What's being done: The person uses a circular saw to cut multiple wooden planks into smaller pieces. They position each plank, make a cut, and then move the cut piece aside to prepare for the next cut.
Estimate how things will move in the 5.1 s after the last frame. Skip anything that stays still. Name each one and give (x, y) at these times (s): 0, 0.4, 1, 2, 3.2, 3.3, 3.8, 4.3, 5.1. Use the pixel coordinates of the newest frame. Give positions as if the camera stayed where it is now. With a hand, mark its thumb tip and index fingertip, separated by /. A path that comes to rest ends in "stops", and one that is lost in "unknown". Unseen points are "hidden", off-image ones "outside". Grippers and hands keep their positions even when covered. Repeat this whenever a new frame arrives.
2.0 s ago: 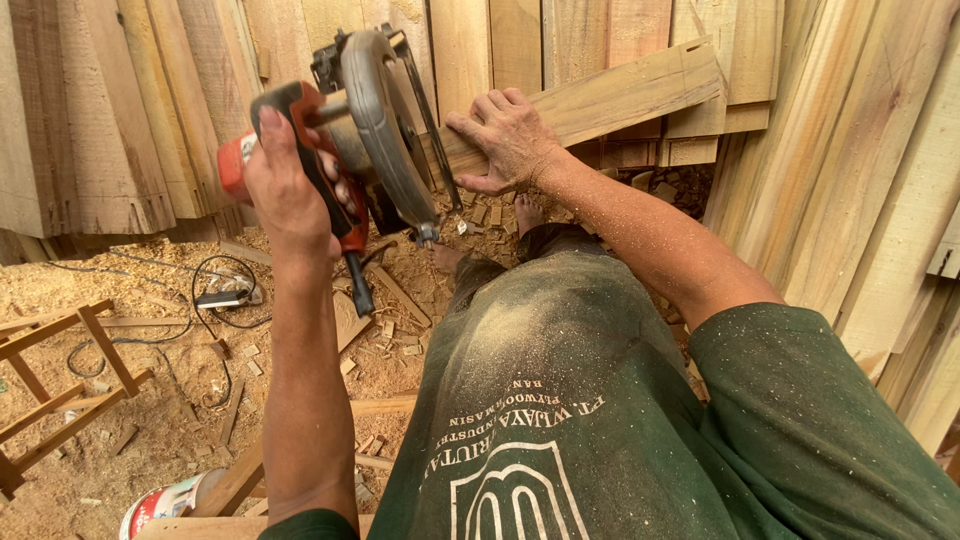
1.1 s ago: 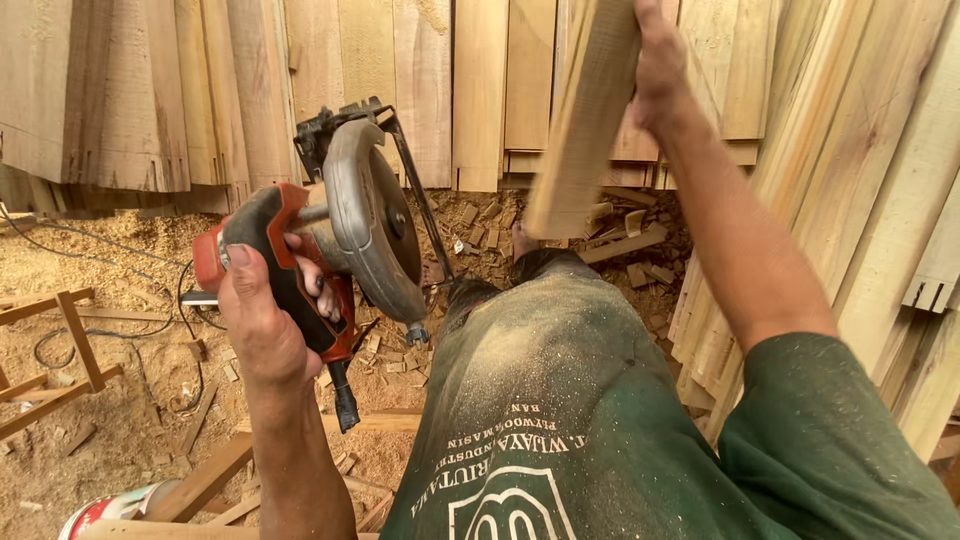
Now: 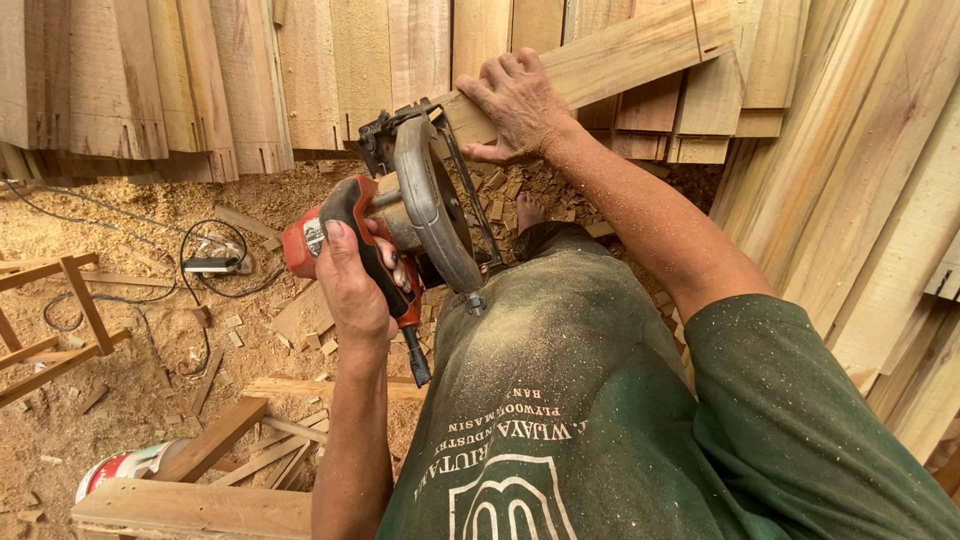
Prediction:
red and grey circular saw: (393, 213) (391, 208) (388, 198) (380, 172) (346, 93) (346, 92) (348, 196) (372, 193) (399, 201)
light wooden plank with scored ends: (567, 78) (566, 78) (565, 77) (566, 80) (567, 76) (569, 75) (560, 40) (565, 55) (571, 72)
left hand: (327, 225)/(373, 223) (329, 219)/(372, 223) (325, 208)/(369, 213) (312, 178)/(355, 185) (251, 60)/(313, 80) (246, 72)/(311, 88) (241, 226)/(290, 183) (299, 209)/(349, 197) (336, 214)/(379, 216)
right hand: (463, 153)/(464, 80) (461, 153)/(464, 82) (461, 153)/(465, 82) (464, 155)/(466, 85) (465, 157)/(468, 88) (465, 154)/(470, 86) (508, 97)/(542, 60) (466, 120)/(474, 46) (469, 153)/(469, 77)

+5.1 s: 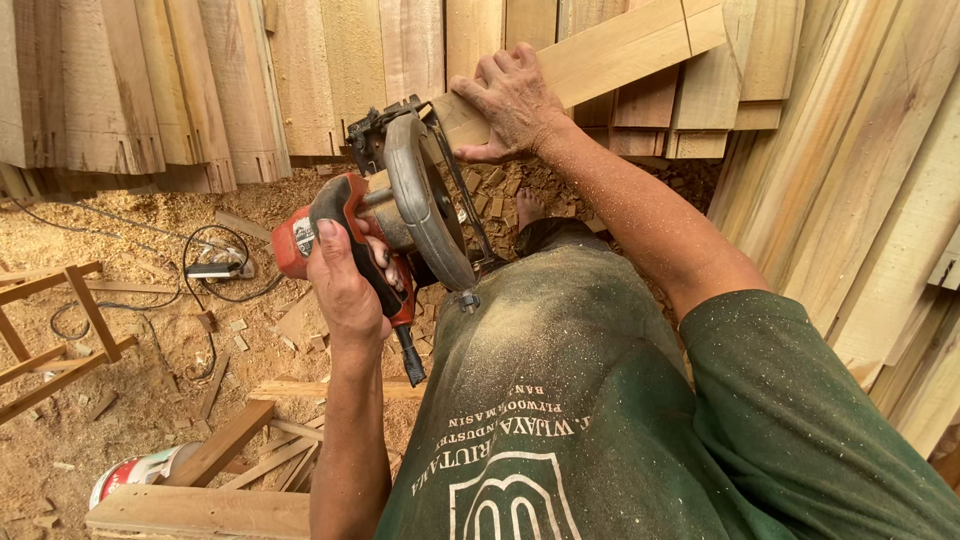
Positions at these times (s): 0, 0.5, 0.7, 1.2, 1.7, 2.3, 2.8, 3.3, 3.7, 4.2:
red and grey circular saw: (384, 210) (383, 205) (382, 204) (376, 190) (370, 178) (365, 169) (360, 152) (342, 120) (321, 124) (325, 200)
light wooden plank with scored ends: (558, 75) (562, 74) (560, 75) (561, 74) (558, 72) (558, 73) (559, 74) (558, 77) (562, 71) (582, 17)
left hand: (321, 226)/(366, 226) (323, 222)/(355, 203) (319, 219)/(360, 213) (313, 205)/(356, 208) (304, 191)/(349, 190) (298, 178)/(344, 183) (285, 156)/(335, 166) (255, 97)/(311, 117) (217, 131)/(286, 141) (218, 213)/(275, 187)
right hand: (459, 158)/(456, 82) (458, 158)/(460, 81) (458, 158)/(458, 82) (459, 160)/(458, 83) (458, 160)/(459, 86) (458, 162)/(459, 88) (461, 163)/(459, 91) (460, 163)/(461, 91) (504, 150)/(492, 71) (544, 36)/(587, 23)

